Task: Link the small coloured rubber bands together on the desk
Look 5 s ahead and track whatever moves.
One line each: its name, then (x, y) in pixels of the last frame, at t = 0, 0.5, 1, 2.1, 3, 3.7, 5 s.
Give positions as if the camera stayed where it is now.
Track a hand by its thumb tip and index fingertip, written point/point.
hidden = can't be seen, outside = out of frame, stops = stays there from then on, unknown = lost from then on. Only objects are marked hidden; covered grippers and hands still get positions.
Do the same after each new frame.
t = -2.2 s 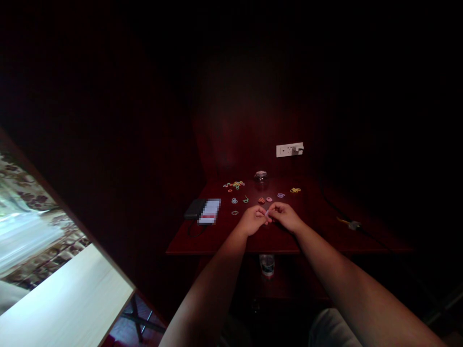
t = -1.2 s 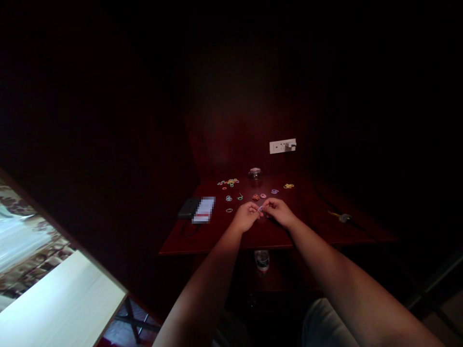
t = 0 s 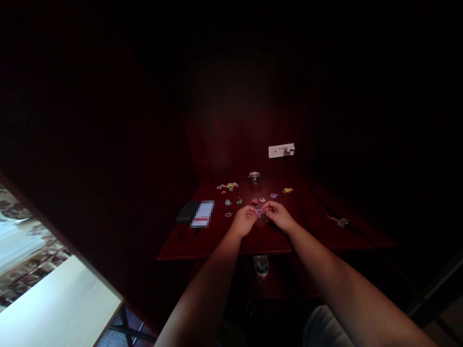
purple rubber band: (260, 212) (260, 212) (260, 212) (273, 191) (272, 194) (272, 193) (271, 184)
right hand: (263, 212)/(263, 211) (262, 211)/(263, 212) (262, 211)/(263, 211) (276, 192)/(275, 192) (275, 193)/(272, 194) (275, 192)/(274, 193) (273, 182)/(271, 182)

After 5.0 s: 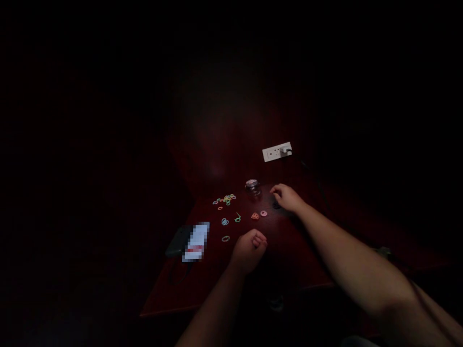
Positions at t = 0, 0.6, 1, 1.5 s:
purple rubber band: (272, 194) (276, 204) stops
right hand: (274, 191)/(272, 191) (276, 207)/(278, 205) stops

